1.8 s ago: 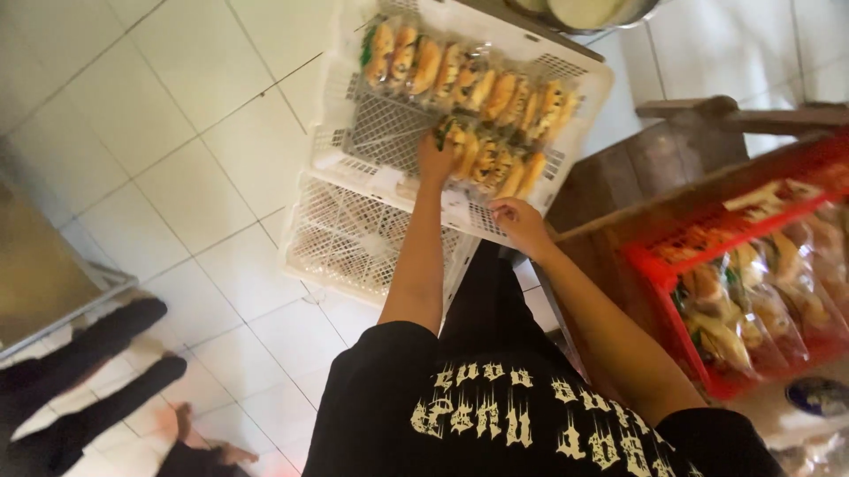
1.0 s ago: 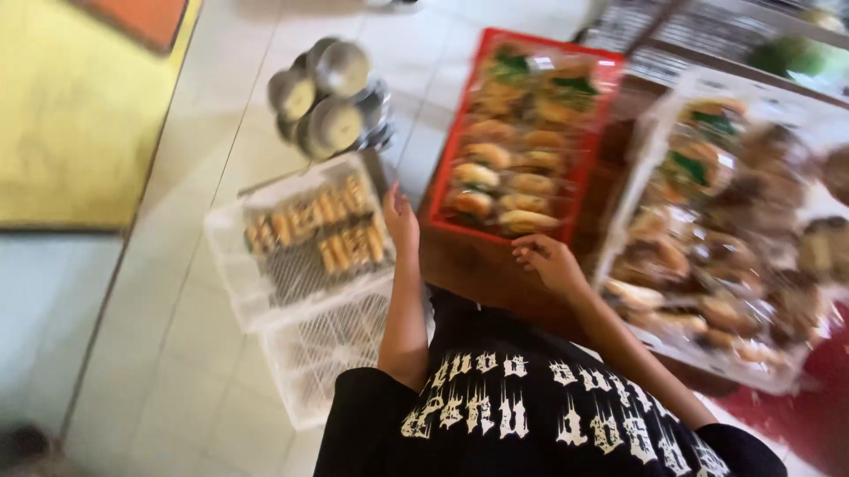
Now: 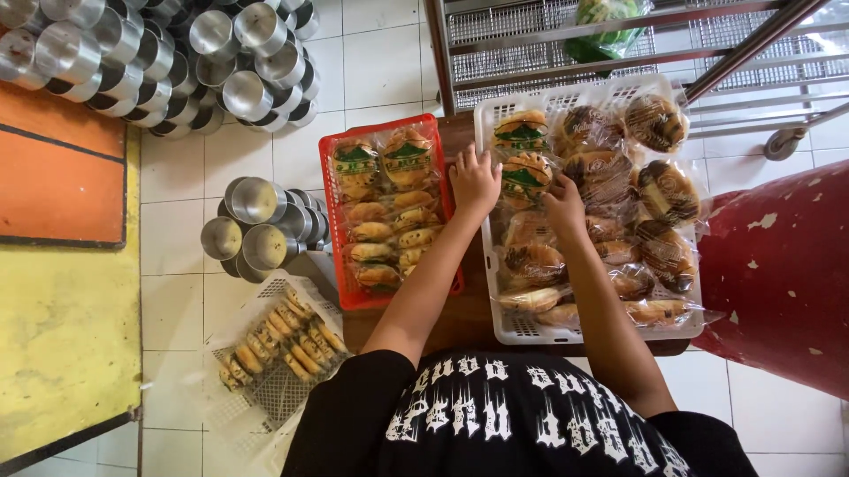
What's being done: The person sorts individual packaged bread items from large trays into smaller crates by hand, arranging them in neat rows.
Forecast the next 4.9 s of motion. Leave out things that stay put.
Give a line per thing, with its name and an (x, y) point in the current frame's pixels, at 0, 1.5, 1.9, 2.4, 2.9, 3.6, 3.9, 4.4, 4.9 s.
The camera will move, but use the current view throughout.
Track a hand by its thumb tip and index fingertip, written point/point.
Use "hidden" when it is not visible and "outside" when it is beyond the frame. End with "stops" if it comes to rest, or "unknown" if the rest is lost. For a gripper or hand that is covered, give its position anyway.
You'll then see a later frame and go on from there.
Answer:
wrapped chocolate-chip bun with green label: (525, 179) (519, 208) (494, 215) (369, 258) (288, 351) (284, 369) stops
left hand: (501, 166)/(486, 149) (480, 179)/(483, 181) (451, 189)/(455, 190) (316, 285)/(331, 260) (276, 368)/(285, 357) (283, 372)/(280, 375) (277, 373)/(274, 378) (250, 380)/(242, 377) (290, 293)/(281, 283)
right hand: (544, 193)/(557, 175) (553, 205)/(549, 202) (528, 203)/(521, 212) (401, 240)/(402, 243) (307, 348)/(311, 347) (284, 386)/(290, 389) (289, 388)/(292, 390) (296, 371)/(299, 375) (387, 282)/(381, 279)

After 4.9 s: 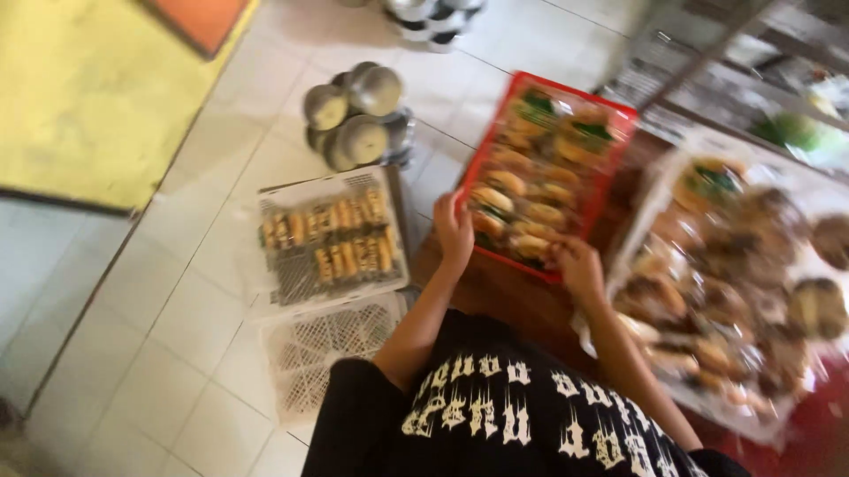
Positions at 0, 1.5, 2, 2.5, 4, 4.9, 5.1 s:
wrapped golden bun with green label: (710, 184) (741, 187) (691, 197) (515, 172) (319, 240) stops
left hand: (464, 205)/(461, 191) (738, 181)/(726, 155) (669, 190)/(665, 175) (487, 179)/(484, 159) (316, 240)/(313, 244) (384, 218)/(372, 212) (435, 200)/(428, 189)
right hand: (554, 247)/(546, 242) (766, 213)/(767, 207) (729, 213)/(720, 205) (537, 184)/(530, 179) (326, 248)/(325, 236) (424, 241)/(419, 239) (468, 241)/(464, 236)

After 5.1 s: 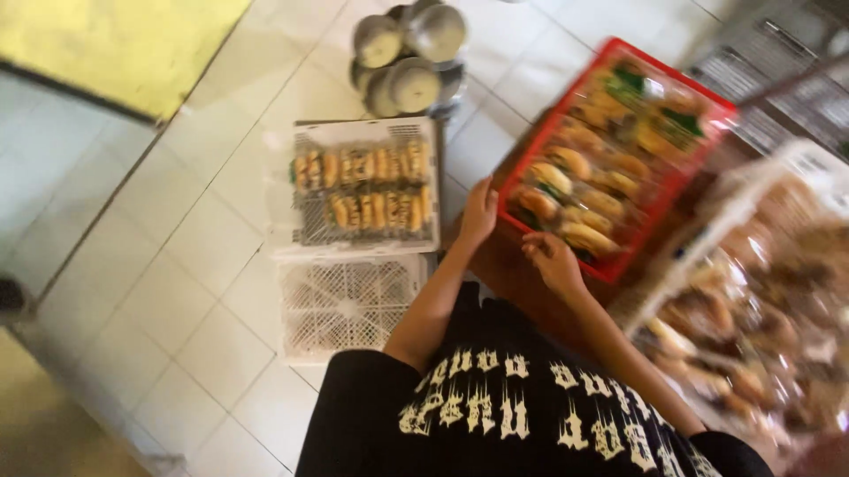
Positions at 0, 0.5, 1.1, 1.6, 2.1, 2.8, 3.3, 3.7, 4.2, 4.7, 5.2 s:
wrapped browned bun with green label: (673, 127) (673, 127) (673, 127) (683, 124) (674, 140) (628, 159) (477, 204) (394, 228) (337, 201) (351, 211) (348, 207)
left hand: (495, 191)/(489, 176) (529, 174)/(525, 146) (608, 159)/(612, 122) (643, 127)/(637, 116) (663, 134)/(635, 150) (600, 162)/(599, 162) (431, 206)/(441, 191) (376, 231)/(377, 229) (336, 202)/(328, 206) (359, 213)/(342, 214) (424, 178)/(406, 166)
right hand: (529, 249)/(523, 241) (599, 264)/(609, 243) (677, 196)/(674, 188) (712, 165)/(717, 153) (704, 165)/(705, 165) (692, 173)/(688, 162) (516, 197)/(511, 199) (412, 234)/(417, 229) (360, 229)/(351, 210) (385, 234)/(376, 220) (459, 209)/(452, 195)

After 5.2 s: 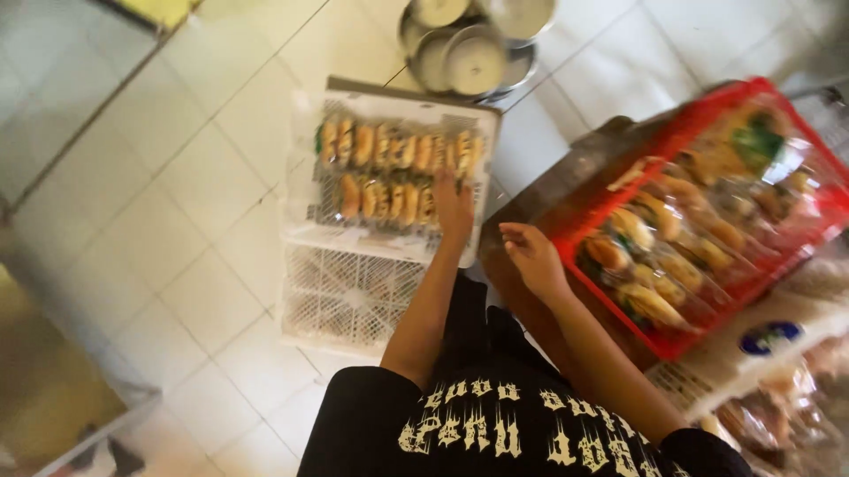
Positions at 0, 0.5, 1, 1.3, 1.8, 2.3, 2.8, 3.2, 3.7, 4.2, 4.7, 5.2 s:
wrapped round bun with green label: (747, 143) (747, 143) (756, 150) (750, 193) (555, 197) (433, 199) (401, 167) (353, 156) (350, 156) (344, 141) stops
left hand: (466, 186)/(448, 167) (694, 164)/(703, 132) (716, 148)/(717, 148) (699, 210)/(704, 202) (508, 195)/(512, 183) (422, 195)/(432, 193) (420, 179)/(389, 163) (361, 157)/(342, 158) (361, 167)/(341, 183) (350, 160)/(356, 165) (385, 178)/(402, 173) (374, 174)/(394, 175)
right hand: (509, 245)/(504, 226) (769, 193)/(765, 204) (758, 179)/(751, 179) (785, 204)/(766, 195) (588, 201)/(586, 189) (450, 222)/(457, 215) (419, 188)/(423, 180) (399, 217)/(388, 187) (426, 200)/(434, 210) (421, 191)/(429, 180) (441, 208)/(452, 203) (431, 202)/(447, 197)

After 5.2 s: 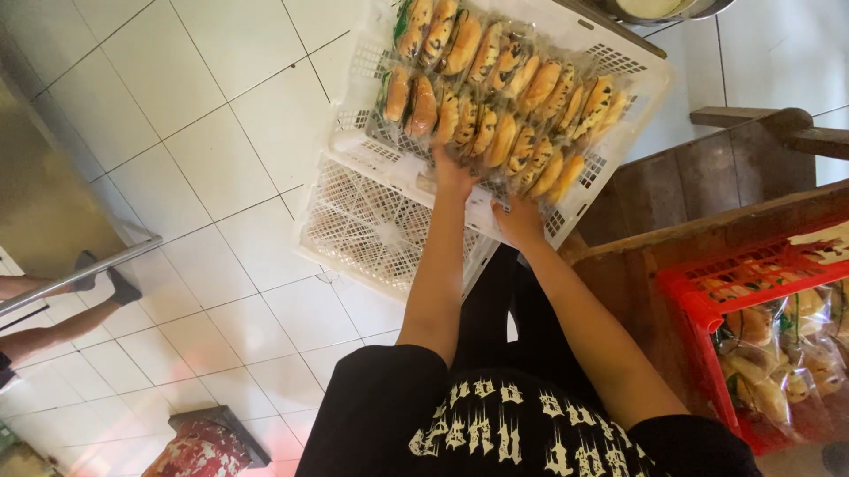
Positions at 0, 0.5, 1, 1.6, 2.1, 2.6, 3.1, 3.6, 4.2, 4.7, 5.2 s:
wrapped orange-brown bun: (751, 326) (751, 326) (751, 326) (751, 326) (736, 291) (759, 359) (629, 307) (546, 177) (537, 178) (523, 185) (508, 191)
left hand: (433, 136)/(455, 137) (394, 119)/(417, 113) (380, 100)/(382, 104) (668, 343)/(679, 312) (779, 344)/(755, 321) (768, 364)/(765, 351) (606, 283)/(617, 288) (523, 168)/(525, 168) (527, 195)/(538, 177) (557, 212)/(562, 199) (747, 387)/(782, 382)
right hand: (491, 203)/(511, 196) (479, 205)/(493, 182) (493, 282)/(496, 254) (662, 430)/(669, 414) (706, 472)/(715, 460) (711, 462)/(716, 451) (705, 311)/(758, 272) (564, 204)/(571, 198) (551, 204)/(545, 185) (570, 316)/(567, 298) (769, 471)/(781, 463)

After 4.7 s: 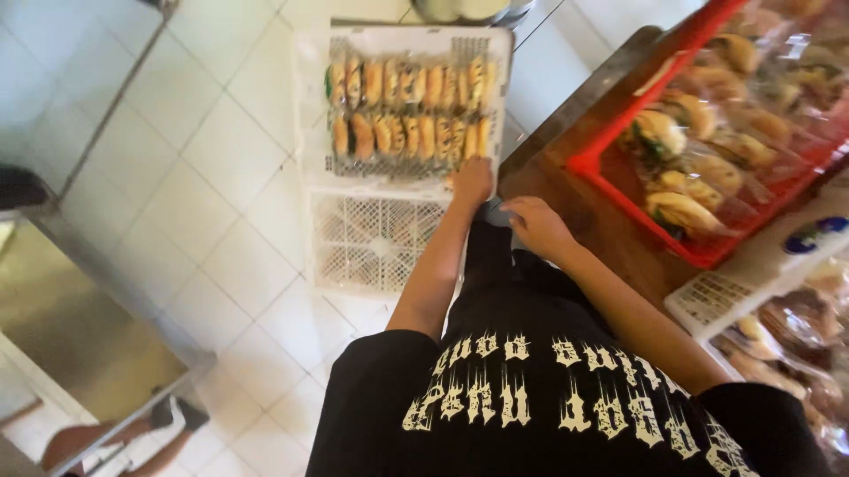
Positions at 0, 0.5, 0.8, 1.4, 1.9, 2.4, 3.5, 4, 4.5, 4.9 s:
wrapped pale yellow bun: (683, 215) (683, 215) (670, 218) (677, 227) (538, 237) (422, 166) (418, 169) (406, 189) stops
left hand: (487, 172)/(488, 163) (662, 200)/(679, 181) (668, 205)/(666, 198) (675, 298)/(690, 288) (536, 231)/(538, 207) (409, 167)/(408, 163) (421, 180)/(411, 167) (495, 207)/(486, 190) (653, 190)/(637, 189) (638, 185)/(614, 181)
right hand: (512, 221)/(502, 209) (705, 243)/(706, 230) (732, 266)/(734, 251) (666, 244)/(659, 236) (539, 251)/(534, 218) (444, 175)/(429, 156) (468, 188)/(451, 173) (566, 254)/(560, 239) (642, 262)/(662, 222) (638, 250)/(648, 217)

